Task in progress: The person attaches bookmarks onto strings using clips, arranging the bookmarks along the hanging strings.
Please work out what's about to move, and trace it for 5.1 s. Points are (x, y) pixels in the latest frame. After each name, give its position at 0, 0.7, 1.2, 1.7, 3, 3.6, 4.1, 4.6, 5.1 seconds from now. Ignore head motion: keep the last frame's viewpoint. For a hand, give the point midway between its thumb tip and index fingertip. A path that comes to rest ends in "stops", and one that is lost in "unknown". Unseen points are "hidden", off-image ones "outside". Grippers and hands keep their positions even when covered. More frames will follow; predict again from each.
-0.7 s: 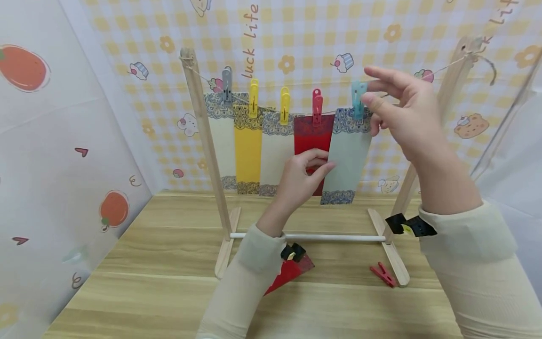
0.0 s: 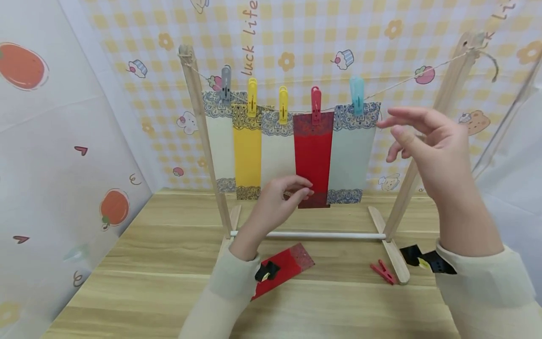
left hand: (309, 191) (281, 221) (272, 239) (271, 256) (268, 271) (270, 271) (270, 270) (271, 266) (277, 262)
right hand: (390, 119) (373, 213) (368, 250) (372, 262) (382, 283) (382, 277) (378, 268) (375, 269) (371, 264)

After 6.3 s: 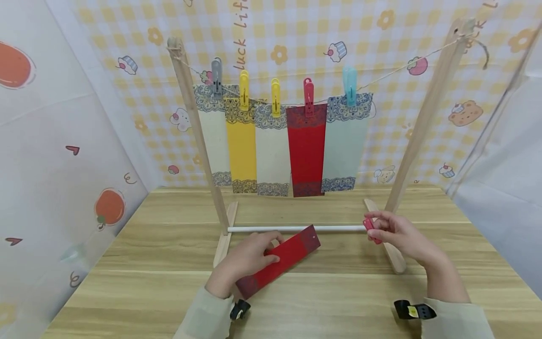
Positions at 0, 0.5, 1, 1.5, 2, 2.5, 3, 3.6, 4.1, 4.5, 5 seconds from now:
red bookmark with patterned ends: (279, 261) (291, 244) (304, 228) (322, 206) (337, 187) (346, 175) (366, 162) (378, 149) (379, 145) (382, 145) (384, 145)
red plastic clothespin: (373, 230) (375, 220) (378, 202) (387, 168) (391, 143) (410, 107) (408, 84) (413, 59) (407, 54) (410, 54) (408, 64)
left hand: (280, 254) (288, 239) (298, 228) (313, 210) (326, 195) (335, 184) (354, 169) (368, 154) (371, 151) stops
right hand: (367, 224) (370, 220) (375, 197) (383, 162) (390, 138) (409, 101) (407, 74) (412, 45) (405, 37) (408, 35) (402, 51)

